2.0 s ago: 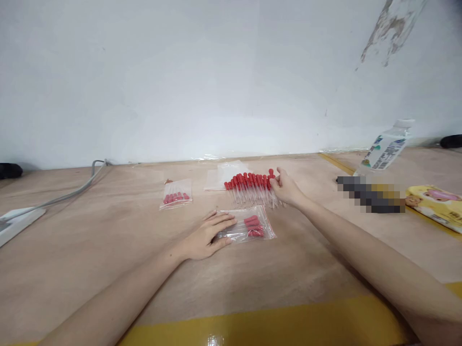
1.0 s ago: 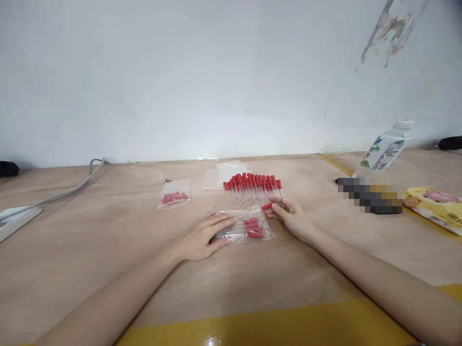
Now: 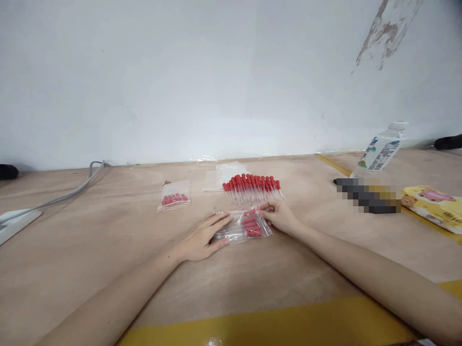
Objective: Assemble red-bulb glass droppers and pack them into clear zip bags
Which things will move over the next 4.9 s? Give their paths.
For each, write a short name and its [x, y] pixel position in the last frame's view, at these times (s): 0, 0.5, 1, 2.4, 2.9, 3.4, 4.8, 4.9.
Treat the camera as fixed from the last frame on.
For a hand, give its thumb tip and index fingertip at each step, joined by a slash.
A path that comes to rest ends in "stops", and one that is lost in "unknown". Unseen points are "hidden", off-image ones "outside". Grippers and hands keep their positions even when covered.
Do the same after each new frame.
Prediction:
clear zip bag: [243, 226] [243, 227] [227, 227] [179, 196] stops
zip bag of red droppers: [175, 195] [175, 195] [175, 195] [160, 194] stops
clear zip bag: hidden hidden hidden [213, 181] [204, 190] [199, 217] [227, 235] [229, 233]
red-bulb glass dropper: [243, 218] [241, 220] [229, 219] hidden hidden hidden hidden hidden
left hand: [228, 241]/[234, 217] [229, 243]/[234, 222] [207, 217]/[216, 205] [201, 195]/[200, 188] [211, 200]/[211, 201] [222, 237]/[227, 217] [230, 251]/[240, 234] [233, 248]/[243, 233]
right hand: [255, 212]/[259, 213] [262, 214]/[255, 220] [256, 233]/[243, 226] unknown

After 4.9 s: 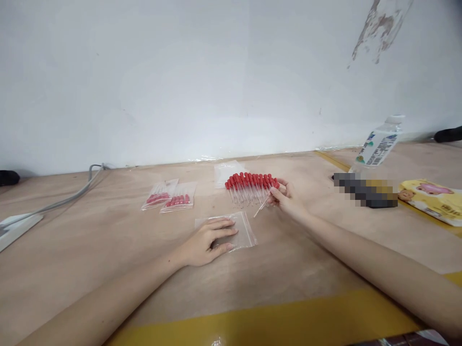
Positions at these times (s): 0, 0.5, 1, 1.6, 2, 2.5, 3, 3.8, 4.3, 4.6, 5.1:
clear zip bag: [227, 232] [231, 230] [233, 224] [240, 224] [244, 222] stops
red-bulb glass dropper: [266, 199] [271, 206] [256, 221] [252, 225] [251, 229] [247, 233] stops
red-bulb glass dropper: hidden hidden hidden hidden hidden hidden hidden [275, 196] [268, 213] [264, 222] [247, 228]
left hand: [232, 247]/[241, 232] [236, 244]/[244, 226] [238, 238]/[244, 217] [232, 243]/[240, 226] [227, 238]/[239, 229] stops
right hand: [271, 187]/[276, 181] [275, 197]/[277, 191] [265, 222]/[269, 216] [264, 226]/[269, 220] [262, 220]/[265, 231] [260, 224]/[267, 222] [265, 185]/[266, 189] [272, 188]/[278, 179] [272, 204]/[277, 204] [274, 222]/[274, 219] [261, 224]/[269, 231]

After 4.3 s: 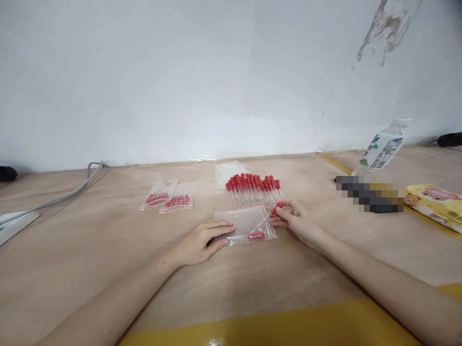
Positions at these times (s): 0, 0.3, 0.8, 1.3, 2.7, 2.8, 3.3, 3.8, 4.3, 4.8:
red-bulb glass dropper: [270, 215] [265, 224] [248, 231] [246, 230] [246, 230] [246, 230] hidden hidden hidden hidden
red-bulb glass dropper: hidden hidden hidden hidden [260, 221] [262, 221] [245, 224] stops
red-bulb glass dropper: hidden hidden hidden hidden hidden hidden hidden hidden [272, 186] [283, 200]
right hand: [273, 207]/[278, 206] [275, 225]/[275, 222] [263, 227]/[270, 234] [271, 176]/[273, 176] [269, 222]/[271, 219] [271, 222]/[273, 220] [265, 217]/[262, 214] [271, 204]/[274, 198] [263, 179]/[266, 178] [288, 181]/[295, 183]

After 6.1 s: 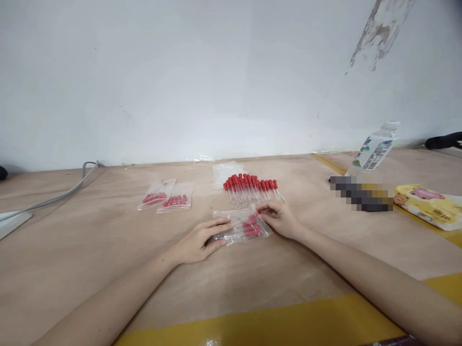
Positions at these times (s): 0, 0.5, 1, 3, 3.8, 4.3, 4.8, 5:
red-bulb glass dropper: hidden hidden hidden [281, 188] [273, 204] [251, 218] [244, 220] [242, 221]
right hand: [260, 216]/[257, 212] [261, 212]/[258, 203] [261, 214]/[256, 207] [282, 172]/[283, 176] [279, 198]/[283, 198] [261, 217]/[263, 215] [258, 214]/[258, 215] [258, 216]/[255, 217]

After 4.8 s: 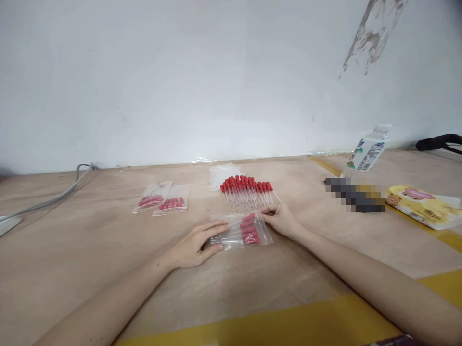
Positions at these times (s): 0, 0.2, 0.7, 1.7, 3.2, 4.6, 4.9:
clear zip bag: [241, 231] [240, 231] [233, 235] [198, 204] [189, 199] stops
clear zip bag: hidden hidden hidden hidden [210, 165] [227, 231] [228, 229]
left hand: [222, 246]/[232, 226] [222, 247]/[233, 227] [208, 240]/[223, 230] [210, 215]/[220, 210] [203, 168]/[204, 166] [230, 255]/[241, 234] [230, 254]/[241, 234]
right hand: [255, 216]/[256, 217] [255, 218]/[252, 219] [263, 229]/[252, 220] [256, 241]/[247, 240] [255, 242]/[246, 235] [267, 190]/[272, 196] [269, 185]/[274, 192]

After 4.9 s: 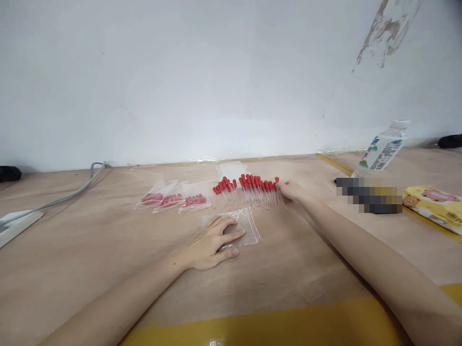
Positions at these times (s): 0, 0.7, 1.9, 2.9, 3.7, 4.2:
clear zip bag: [235, 228] [240, 229] [240, 229] [244, 229] [250, 229] [250, 229]
red-bulb glass dropper: [277, 189] [271, 207] [251, 235] [249, 241] [254, 238] [254, 238]
red-bulb glass dropper: hidden hidden hidden [281, 194] [287, 189] [269, 215]
right hand: [276, 184]/[281, 192] [268, 203]/[272, 194] [263, 233]/[258, 232] [263, 228]/[269, 226] [283, 188]/[285, 177] [273, 206]/[281, 203]

